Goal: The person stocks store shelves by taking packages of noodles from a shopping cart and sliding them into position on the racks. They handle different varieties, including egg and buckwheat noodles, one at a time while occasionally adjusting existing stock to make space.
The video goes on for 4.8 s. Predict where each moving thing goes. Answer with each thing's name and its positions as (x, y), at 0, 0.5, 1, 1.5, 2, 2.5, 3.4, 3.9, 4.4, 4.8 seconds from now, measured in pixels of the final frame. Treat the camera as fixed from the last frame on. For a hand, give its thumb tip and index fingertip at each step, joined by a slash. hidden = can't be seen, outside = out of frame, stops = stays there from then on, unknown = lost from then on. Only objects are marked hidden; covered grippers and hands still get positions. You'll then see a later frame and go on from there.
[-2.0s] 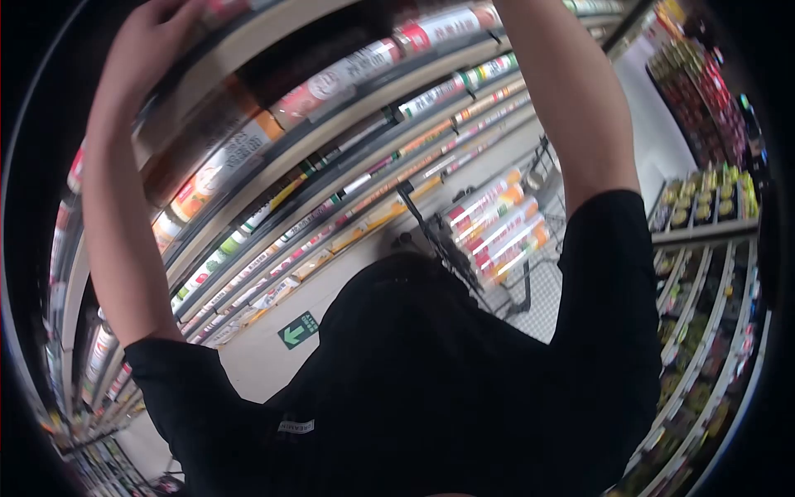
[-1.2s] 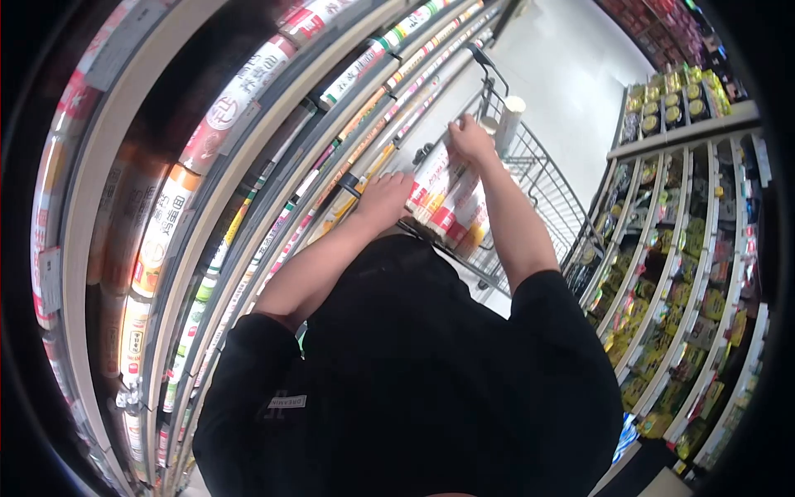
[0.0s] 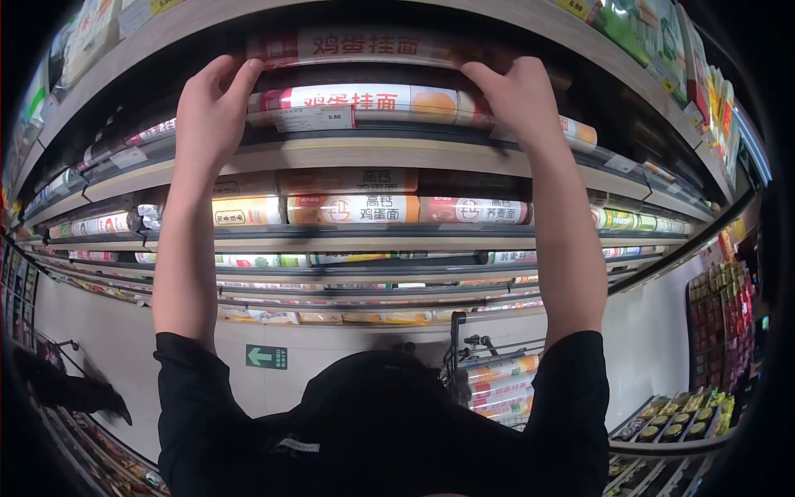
red and white egg noodle pack: (360, 47) (355, 60) hidden hidden hidden hidden (400, 58) stops
red and white egg noodle pack: (505, 384) (505, 384) (505, 384) (512, 386) (512, 385) (524, 368) (550, 87) (522, 82) stops
left hand: (257, 65)/(247, 72) (246, 72)/(242, 68) (400, 281)/(409, 274) (461, 395)/(485, 387) (471, 400)/(500, 378) (486, 393)/(512, 376) (467, 78)/(449, 55) (450, 66)/(442, 41) (519, 273)/(534, 271) (490, 398)/(516, 394)
right hand: (457, 65)/(478, 57) (419, 51)/(444, 39) (552, 247)/(556, 240) (521, 401)/(536, 402) (538, 373)/(542, 378) (550, 370)/(552, 373) (611, 122)/(603, 120) (578, 106)/(580, 106) (633, 213)/(628, 205) (557, 378)/(553, 384)

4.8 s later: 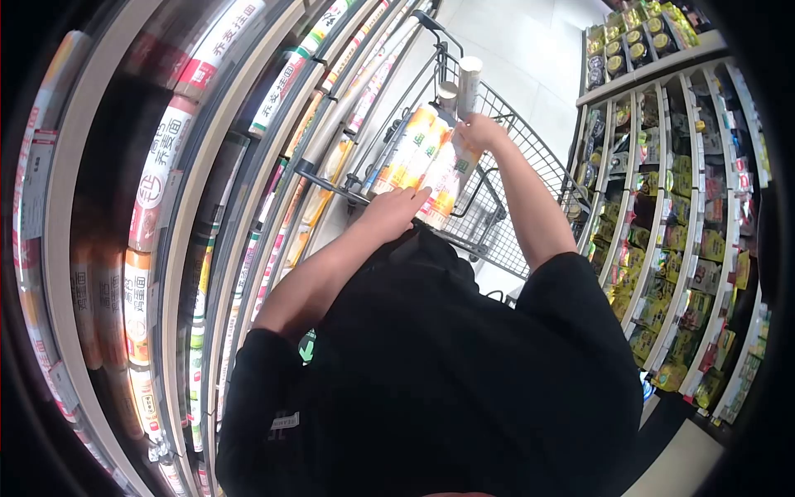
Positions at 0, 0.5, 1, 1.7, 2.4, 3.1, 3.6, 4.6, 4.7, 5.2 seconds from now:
red and white egg noodle pack: (448, 176) (418, 185) (72, 380) hidden hidden hidden hidden hidden hidden hidden
wire shopping cart: (478, 174) (478, 174) (478, 174) (478, 174) (478, 174) (471, 164) (501, 141) (530, 46) (528, 37) outside
left hand: (411, 221)/(429, 190) (378, 236)/(378, 208) (122, 394)/(95, 393) (62, 421)/(62, 424) (87, 422)/(76, 417) (357, 209)/(358, 177) (399, 184)/(391, 151) (428, 83)/(420, 67) (428, 75)/(420, 60) (443, 51)/(421, 42)
right hand: (457, 121)/(463, 126) (464, 125)/(459, 126) (107, 225)/(83, 163) unknown

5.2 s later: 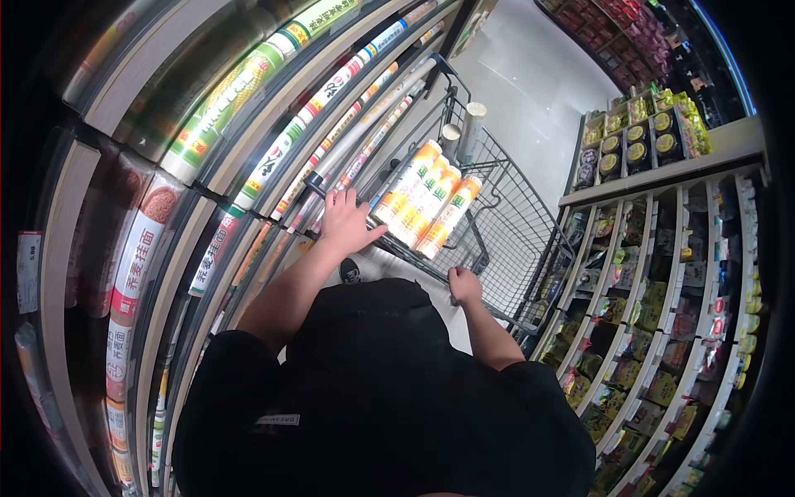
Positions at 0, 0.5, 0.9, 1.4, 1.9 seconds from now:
wire shopping cart: (462, 209) (461, 153) (436, 158) stops
orange and white noodle pack: (420, 195) (414, 177) (414, 169) (298, 43) (128, 7)
left hand: (383, 229)/(363, 208) (398, 215)/(377, 195) (396, 209)/(378, 195) (211, 142)/(133, 113) (58, 82)/(41, 117)
right hand: (453, 269)/(454, 275) (435, 158)/(441, 149) (430, 132)/(437, 132) outside unknown

